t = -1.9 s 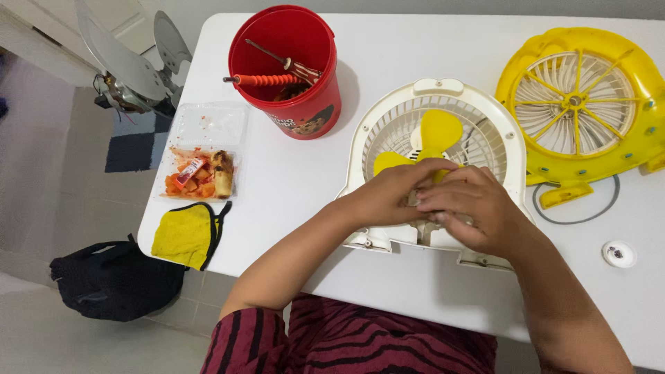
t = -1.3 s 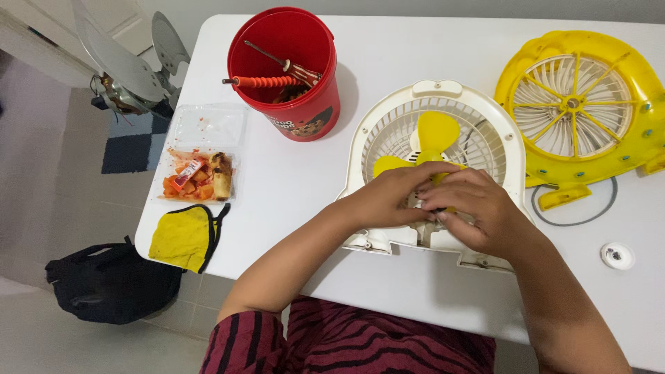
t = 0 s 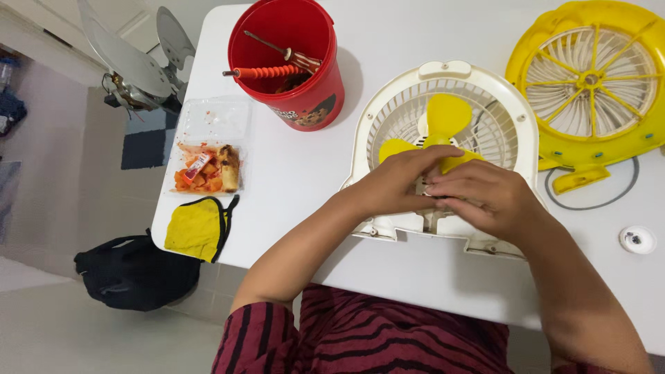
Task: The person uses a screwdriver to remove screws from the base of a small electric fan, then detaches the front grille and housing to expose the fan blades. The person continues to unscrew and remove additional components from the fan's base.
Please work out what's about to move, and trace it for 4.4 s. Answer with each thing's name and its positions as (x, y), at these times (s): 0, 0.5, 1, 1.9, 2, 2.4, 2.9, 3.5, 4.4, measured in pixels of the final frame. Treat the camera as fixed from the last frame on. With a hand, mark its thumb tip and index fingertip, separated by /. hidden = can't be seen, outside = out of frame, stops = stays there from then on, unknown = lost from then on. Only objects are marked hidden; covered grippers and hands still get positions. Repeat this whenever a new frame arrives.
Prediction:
black-handled screwdriver: (432, 188) (443, 194) (437, 196) (439, 201) (439, 197) (437, 198) (437, 197) (438, 199) (443, 205)
left hand: (440, 206)/(461, 153) (445, 210)/(467, 151) (439, 207)/(462, 149) (440, 205)/(459, 149) (438, 207)/(460, 146) (437, 204)/(457, 146) (437, 209)/(458, 145) (435, 206)/(461, 140) (402, 265)/(403, 224)

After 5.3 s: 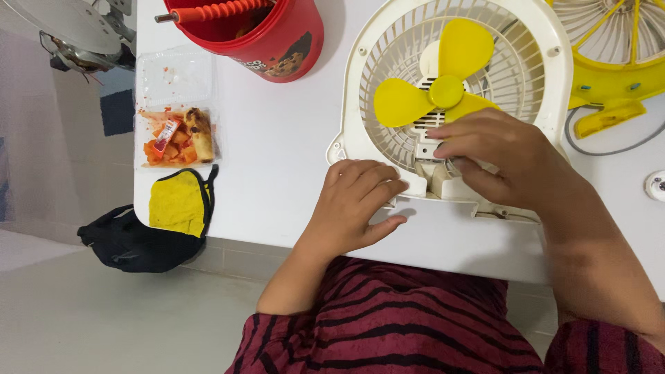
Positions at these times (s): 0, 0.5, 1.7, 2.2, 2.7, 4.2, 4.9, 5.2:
black-handled screwdriver: (451, 157) (449, 158) (450, 155) (454, 149) (451, 150) (518, 128) (603, 140) (542, 235)
small metal screw: hidden hidden hidden hidden hidden (430, 167) (461, 209) (475, 227)
left hand: (403, 218)/(404, 187) (403, 214)/(404, 185) (403, 211)/(404, 184) (404, 209)/(405, 183) (404, 210)/(405, 182) (423, 201)/(412, 166) (442, 195)/(441, 193) (467, 229)/(477, 226)
right hand: (457, 166)/(445, 152) (445, 166)/(436, 147) (444, 171)/(439, 144) (447, 161)/(435, 134) (446, 159)/(441, 137) (533, 131)/(578, 96) (638, 132)/outside (503, 230)/(506, 215)

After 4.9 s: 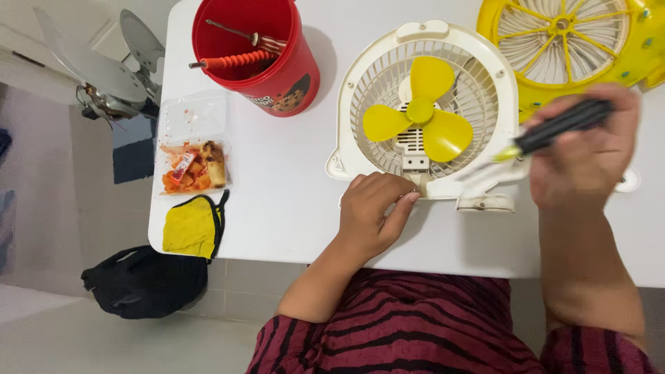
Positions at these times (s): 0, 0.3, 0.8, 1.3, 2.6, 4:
black-handled screwdriver: (535, 140) (504, 225) (641, 215) outside (664, 174) (460, 132)
small metal screw: (434, 208) (447, 223) hidden hidden hidden hidden
left hand: (415, 196)/(414, 194) (439, 224)/(448, 220) (473, 263)/(482, 250) (472, 263)/(477, 249) (473, 262)/(477, 248) (394, 222)/(385, 200)
right hand: (557, 131)/(582, 98) (473, 225)/(472, 211) (600, 197)/(608, 197) (649, 167)/(656, 162) (637, 166)/(643, 162) (449, 141)/(466, 114)

